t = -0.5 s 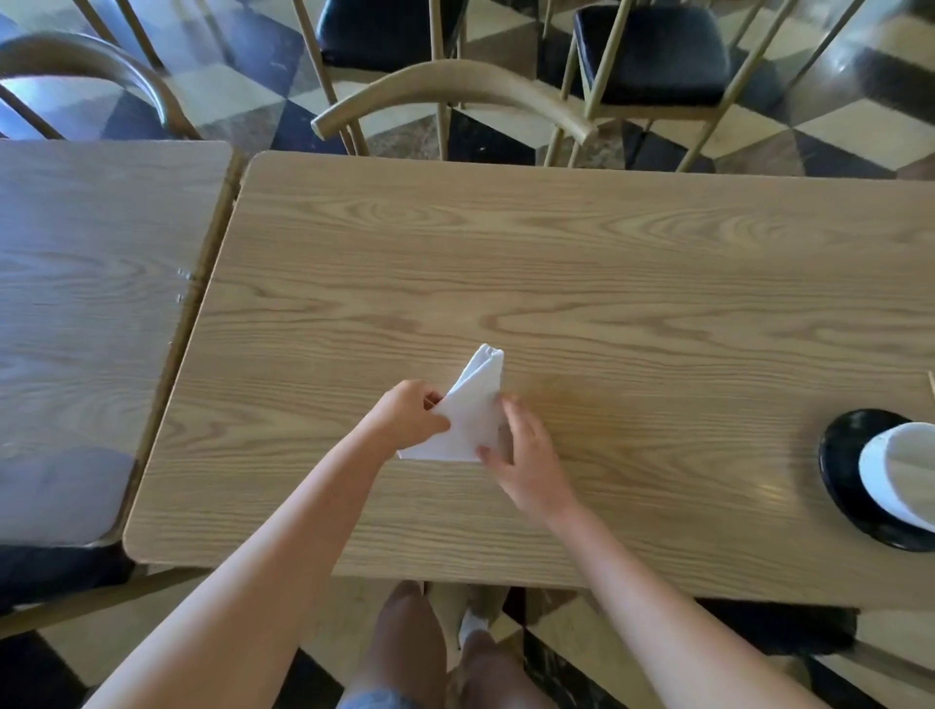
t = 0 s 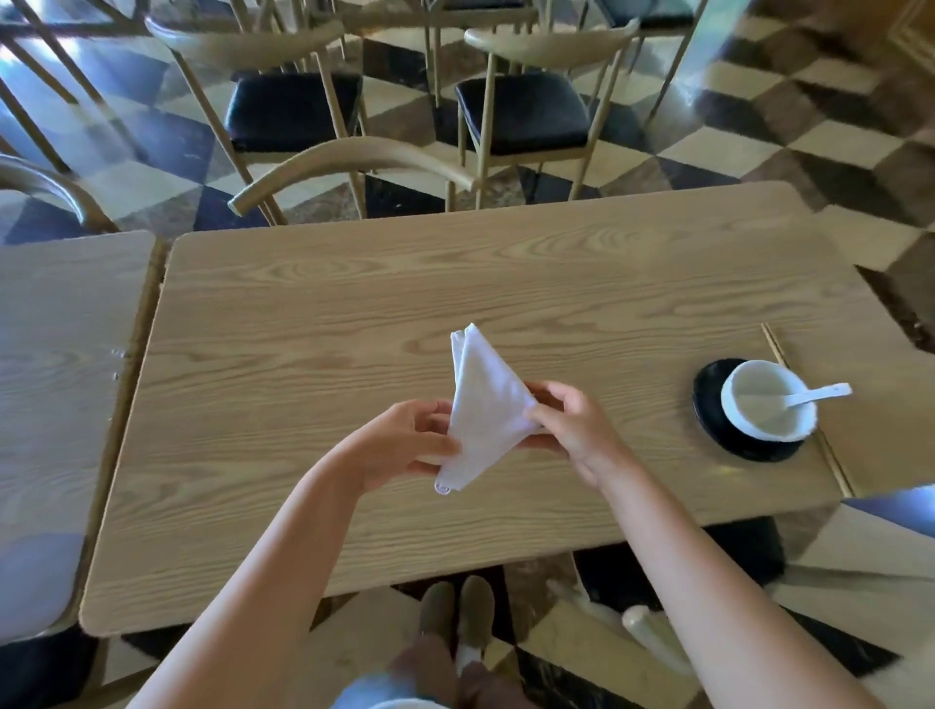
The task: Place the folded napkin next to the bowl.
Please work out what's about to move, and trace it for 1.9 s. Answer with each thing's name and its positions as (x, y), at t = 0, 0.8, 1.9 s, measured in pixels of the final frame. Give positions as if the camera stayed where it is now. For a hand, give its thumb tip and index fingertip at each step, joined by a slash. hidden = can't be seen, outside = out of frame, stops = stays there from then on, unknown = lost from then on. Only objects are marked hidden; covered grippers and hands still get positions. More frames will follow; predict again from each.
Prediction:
folded white napkin: (484, 408) outside (886, 403)
left hand: (461, 452)/(478, 420) (908, 441)/(930, 397) (883, 428)/(859, 405)
right hand: (524, 410)/(507, 393) outside (908, 401)/(904, 382)

